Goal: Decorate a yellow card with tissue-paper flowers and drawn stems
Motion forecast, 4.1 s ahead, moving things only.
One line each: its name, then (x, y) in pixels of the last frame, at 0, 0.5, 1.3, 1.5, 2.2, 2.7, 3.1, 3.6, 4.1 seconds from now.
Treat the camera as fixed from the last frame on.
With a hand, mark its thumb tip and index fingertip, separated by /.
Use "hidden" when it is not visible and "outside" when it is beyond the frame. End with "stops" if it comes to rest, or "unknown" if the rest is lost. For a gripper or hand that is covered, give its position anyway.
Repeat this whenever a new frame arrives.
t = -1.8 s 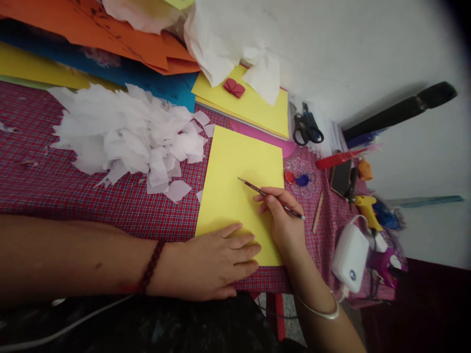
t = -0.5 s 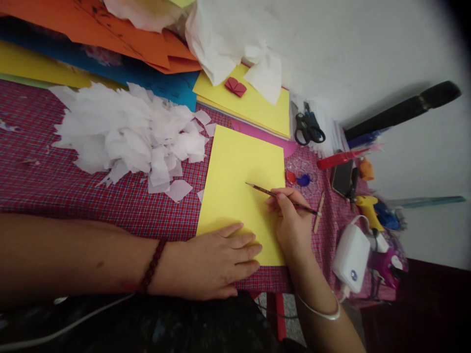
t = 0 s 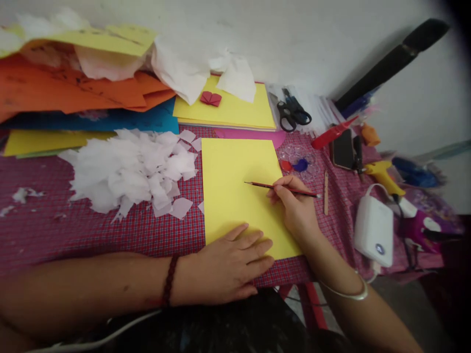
dark red pencil: (282, 189) (282, 189) (282, 188) (285, 187) (291, 186) (292, 185) (296, 184) (302, 186) (300, 187)
right hand: (275, 186)/(276, 188) (274, 184)/(275, 187) (273, 185)/(274, 188) (276, 183)/(277, 185) (282, 181)/(284, 184) (282, 181)/(283, 183) (286, 180)/(288, 183) (291, 181)/(295, 184) (289, 182)/(292, 186)

